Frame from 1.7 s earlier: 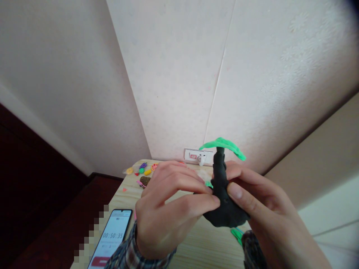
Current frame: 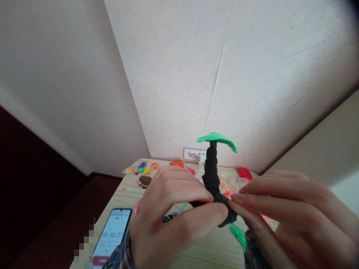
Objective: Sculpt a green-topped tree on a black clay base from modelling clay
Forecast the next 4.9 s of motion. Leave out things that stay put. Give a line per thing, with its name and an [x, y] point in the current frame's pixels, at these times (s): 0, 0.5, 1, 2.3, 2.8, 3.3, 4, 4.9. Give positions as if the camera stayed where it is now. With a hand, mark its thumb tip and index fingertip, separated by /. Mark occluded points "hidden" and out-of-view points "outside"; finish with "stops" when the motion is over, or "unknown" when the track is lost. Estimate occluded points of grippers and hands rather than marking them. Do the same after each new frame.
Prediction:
black clay tree with green top: [212, 182] [209, 180] [205, 178] [204, 177] [208, 176] [211, 178] [226, 173] [241, 185]
left hand: [219, 215]/[229, 212] [216, 212]/[229, 206] [212, 207]/[227, 206] [224, 208]/[233, 201] [200, 200]/[205, 194] [193, 186]/[203, 190] [202, 195]/[213, 197] [230, 208]/[231, 205]
right hand: [244, 211]/[233, 213] [238, 199]/[242, 204] [227, 193]/[233, 205] [221, 205]/[216, 197] [223, 208]/[219, 196] [225, 205]/[225, 196] [222, 179]/[212, 169] [242, 190]/[226, 190]

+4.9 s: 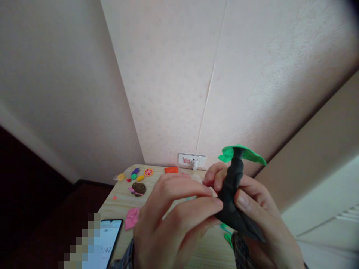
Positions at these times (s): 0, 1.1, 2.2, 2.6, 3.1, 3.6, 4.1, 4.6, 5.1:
black clay tree with green top: [231, 191] [239, 195] [250, 237] [255, 260] [221, 265] [204, 261] outside outside outside
left hand: [221, 213]/[222, 210] [222, 212]/[229, 219] [240, 259]/[242, 251] outside outside outside/[183, 262] outside/[191, 264] [177, 256]/[184, 237] outside
right hand: [232, 195]/[218, 196] [250, 178]/[229, 176] [256, 259]/[250, 250] outside/[250, 255] outside/[215, 253] outside/[204, 259] outside/[204, 253] [223, 260]/[214, 257] [203, 249]/[208, 262]

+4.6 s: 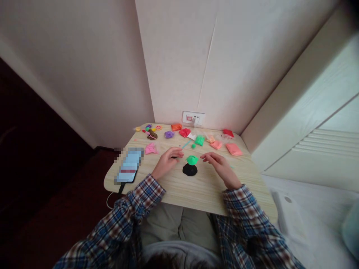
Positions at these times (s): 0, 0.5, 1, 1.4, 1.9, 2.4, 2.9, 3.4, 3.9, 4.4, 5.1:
black clay tree with green top: [191, 165] [192, 158] [193, 158] [193, 159] [194, 158] [192, 161] [193, 162] [193, 163] stops
left hand: [178, 160]/[183, 151] [187, 156]/[189, 154] [192, 155]/[192, 156] [193, 156]/[193, 156] [193, 155]/[192, 153] [187, 155]/[185, 166] [193, 152]/[187, 161] [194, 153]/[189, 160] [194, 153]/[188, 161] [191, 152]/[185, 160] [175, 155]/[169, 163]
right hand: [205, 156]/[201, 159] [194, 149]/[196, 158] [191, 153]/[195, 160] [190, 153]/[195, 159] [188, 148]/[194, 159] [190, 153]/[195, 160] [193, 152]/[198, 161] [191, 153]/[197, 161] [192, 155]/[196, 162] [196, 159]/[198, 164] [220, 153]/[221, 158]

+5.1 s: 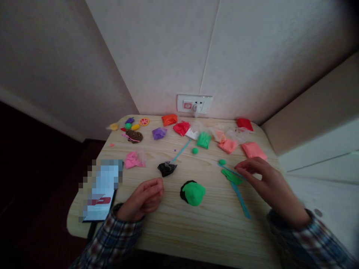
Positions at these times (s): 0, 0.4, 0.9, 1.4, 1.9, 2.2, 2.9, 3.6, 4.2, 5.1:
black clay tree with green top: [193, 193] [193, 193] [193, 193] [193, 193] [193, 193] [193, 193] [201, 191] stops
green clay leaf: [232, 176] [232, 175] [236, 238] outside [222, 217] [215, 205] [217, 190] [202, 208] [198, 206] [205, 205]
twisted green clay leaf piece: [231, 178] [231, 178] [232, 244] outside [165, 191] [162, 188] stops
left hand: [164, 186]/[157, 195] [161, 190]/[157, 200] [217, 268]/[209, 252] outside/[188, 260] [163, 185]/[166, 179] [174, 188]/[177, 181] [199, 200]/[193, 191] [195, 200]/[194, 199] [199, 203]/[198, 200] [198, 202]/[197, 200]
right hand: [237, 168]/[236, 170] [231, 177]/[233, 175] [239, 251]/[235, 239] outside [220, 220]/[215, 220] [212, 206]/[205, 206] [216, 192]/[212, 197] [209, 213]/[218, 213] [203, 211]/[212, 212] [213, 206]/[220, 202]

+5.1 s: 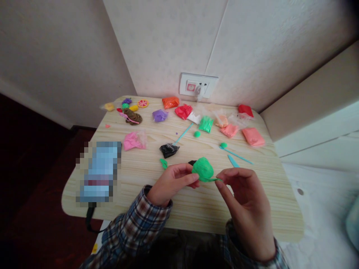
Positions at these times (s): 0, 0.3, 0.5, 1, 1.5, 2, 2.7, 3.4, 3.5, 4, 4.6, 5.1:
left hand: [204, 177]/[201, 177] [204, 177]/[201, 176] [203, 176]/[201, 176] [214, 182]/[208, 179] [213, 176]/[206, 181] [213, 175]/[206, 179] [211, 175]/[206, 179] [206, 173]/[201, 180] [204, 173]/[198, 179] [204, 173]/[196, 180] [196, 166]/[190, 177] [199, 166]/[194, 173]
right hand: [218, 180]/[226, 176] [217, 176]/[225, 173] [218, 176]/[225, 173] [217, 176]/[224, 173] [216, 175]/[222, 171] [214, 175]/[216, 176] [210, 170]/[210, 178] [209, 172]/[207, 178] [210, 172]/[206, 178] [206, 174]/[205, 180] [204, 176]/[204, 181] [202, 177]/[202, 179]

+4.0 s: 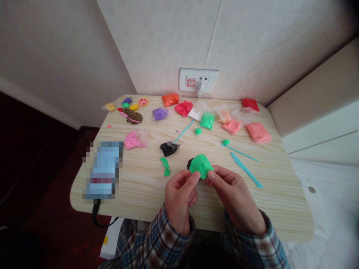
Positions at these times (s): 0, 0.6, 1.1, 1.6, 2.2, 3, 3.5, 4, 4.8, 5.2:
black clay tree with green top: [200, 166] [199, 168] [200, 166] [201, 168] [213, 175] [230, 262] [203, 181] stops
twisted green clay leaf piece: [165, 166] [165, 166] [165, 166] [165, 166] [165, 166] [165, 166] [165, 166] [165, 166] [163, 168] [160, 222]
small green clay ball: [225, 142] [225, 142] [225, 142] [225, 142] [225, 142] [225, 142] [225, 142] [229, 139] [223, 152] [229, 160]
left hand: [202, 172]/[195, 179] [194, 164]/[189, 175] [197, 164]/[194, 171] [185, 167]/[185, 161] [182, 180]/[185, 171] [172, 236]/[178, 219] [176, 182]/[180, 176] [154, 180]/[157, 170] [166, 170]/[165, 166] [160, 227]/[152, 207]
right hand: [205, 173]/[205, 178] [202, 175]/[203, 180] [200, 176]/[201, 177] [215, 173]/[212, 184] [205, 175]/[205, 171] [213, 231]/[207, 211] [209, 181]/[206, 172] [226, 140]/[226, 139] [227, 156]/[223, 148] [219, 235]/[202, 205]

